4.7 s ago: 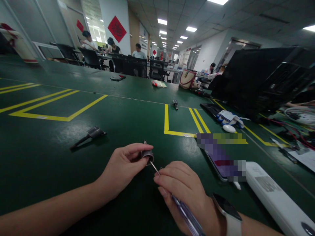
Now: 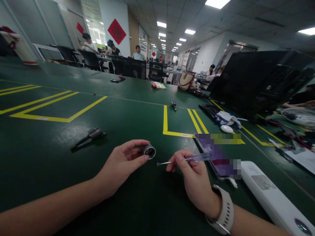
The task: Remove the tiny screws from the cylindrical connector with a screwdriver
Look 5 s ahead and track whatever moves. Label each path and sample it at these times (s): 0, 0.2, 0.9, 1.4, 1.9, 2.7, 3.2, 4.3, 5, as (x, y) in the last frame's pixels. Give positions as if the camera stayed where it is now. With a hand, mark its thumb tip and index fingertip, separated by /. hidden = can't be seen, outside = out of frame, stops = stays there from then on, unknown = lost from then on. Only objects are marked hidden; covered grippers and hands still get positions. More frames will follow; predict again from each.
purple-handled screwdriver: (188, 159) (184, 170) (179, 175) (179, 170) (179, 169) (178, 185) (174, 188) (177, 184) (170, 180)
left hand: (151, 157)/(150, 143) (151, 158)/(152, 144) (152, 159)/(155, 146) (153, 159)/(155, 146) (153, 159)/(155, 146) (153, 158)/(155, 148) (153, 158)/(156, 149) (152, 160)/(156, 147) (154, 156)/(154, 143)
right hand: (175, 154)/(170, 164) (171, 164)/(163, 167) (164, 168)/(157, 170) (165, 164)/(157, 166) (165, 164)/(156, 165) (163, 176)/(151, 170) (161, 177)/(150, 173) (164, 180)/(153, 174) (163, 179)/(152, 171)

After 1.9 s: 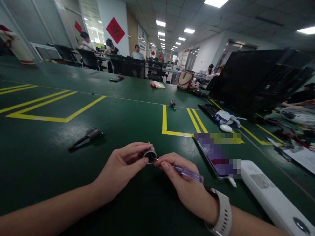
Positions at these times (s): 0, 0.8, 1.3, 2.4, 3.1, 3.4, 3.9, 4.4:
purple-handled screwdriver: (178, 169) (176, 185) (172, 189) (175, 184) (169, 180) (170, 180) (173, 169) (174, 168)
right hand: (163, 165)/(154, 166) (162, 176)/(149, 171) (160, 178)/(148, 174) (163, 180)/(151, 174) (161, 179)/(151, 171) (162, 178)/(152, 170) (165, 167)/(157, 165) (164, 166)/(156, 165)

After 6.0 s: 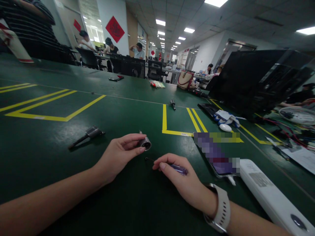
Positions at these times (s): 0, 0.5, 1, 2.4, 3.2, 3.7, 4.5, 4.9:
cylindrical metal connector: (146, 144) (145, 143) (147, 146) (146, 150) (144, 150) (137, 154) (137, 163) (138, 163)
purple-handled screwdriver: (170, 167) (169, 175) (169, 170) (165, 179) (176, 164) (181, 166) (170, 171) (170, 173)
left hand: (147, 150)/(147, 136) (146, 147)/(147, 135) (148, 149)/(149, 138) (147, 150)/(152, 143) (145, 155)/(153, 143) (146, 156)/(142, 152) (148, 159)/(140, 167) (149, 160)/(142, 167)
right hand: (160, 165)/(154, 167) (161, 174)/(152, 174) (162, 171)/(152, 161) (160, 177)/(146, 168) (169, 162)/(161, 159) (170, 162)/(167, 164) (163, 172)/(154, 173) (162, 174)/(155, 175)

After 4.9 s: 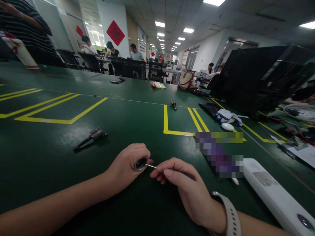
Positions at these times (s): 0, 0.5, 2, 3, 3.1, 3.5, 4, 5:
purple-handled screwdriver: (172, 172) (171, 168) (165, 181) (170, 168) (169, 166) (170, 170) (175, 169) (167, 182)
left hand: (151, 160)/(144, 167) (151, 160)/(145, 165) (150, 159)/(145, 163) (145, 159)/(144, 164) (147, 159)/(143, 164) (146, 161)/(145, 166) (144, 159)/(144, 164) (144, 157)/(144, 163)
right hand: (164, 173)/(157, 175) (166, 169)/(160, 168) (159, 185)/(148, 181) (162, 170)/(154, 170) (163, 167)/(156, 167) (161, 170)/(154, 171) (170, 165)/(166, 173) (159, 187)/(149, 185)

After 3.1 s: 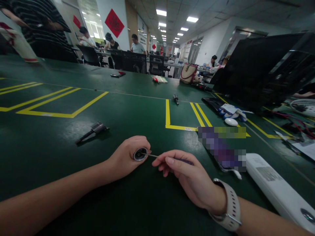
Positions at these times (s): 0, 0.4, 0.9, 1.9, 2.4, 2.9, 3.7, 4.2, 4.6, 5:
cylindrical metal connector: (140, 154) (143, 156) (143, 155) (143, 155) (142, 156) (142, 155) (143, 160) (143, 157) (144, 158) (143, 151)
purple-handled screwdriver: (171, 159) (172, 163) (177, 162) (170, 175) (167, 171) (169, 165) (171, 161) (178, 161) (176, 161) (177, 153)
right hand: (166, 160)/(158, 161) (164, 164)/(156, 165) (172, 158)/(168, 167) (161, 180)/(152, 178) (159, 175)/(151, 174) (162, 166)/(154, 166) (165, 161)/(159, 165) (172, 157)/(169, 166) (170, 159)/(167, 167) (171, 153)/(167, 153)

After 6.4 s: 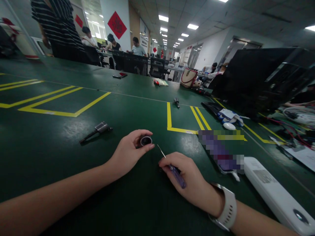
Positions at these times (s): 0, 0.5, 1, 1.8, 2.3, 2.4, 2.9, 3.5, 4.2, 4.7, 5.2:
cylindrical metal connector: (146, 141) (153, 145) (154, 146) (154, 146) (153, 149) stops
purple-handled screwdriver: (172, 167) (190, 154) (185, 159) (174, 169) (171, 175) (171, 174) (172, 172) (174, 168) (177, 163) (178, 161) (170, 176)
left hand: (153, 146)/(152, 135) (152, 151)/(158, 137) (153, 152)/(158, 137) (156, 152)/(158, 140) (155, 152)/(158, 142) (155, 152)/(158, 142) (155, 152)/(159, 141) (155, 152)/(158, 141) (155, 153)/(160, 142) (154, 153)/(160, 143) (152, 152)/(160, 142)
right hand: (167, 170)/(158, 169) (180, 148)/(176, 161) (173, 155)/(171, 167) (167, 170)/(160, 162) (164, 174)/(156, 167) (164, 174)/(156, 166) (165, 173)/(155, 164) (166, 170)/(157, 160) (168, 163)/(161, 161) (170, 160)/(162, 158) (164, 177)/(152, 166)

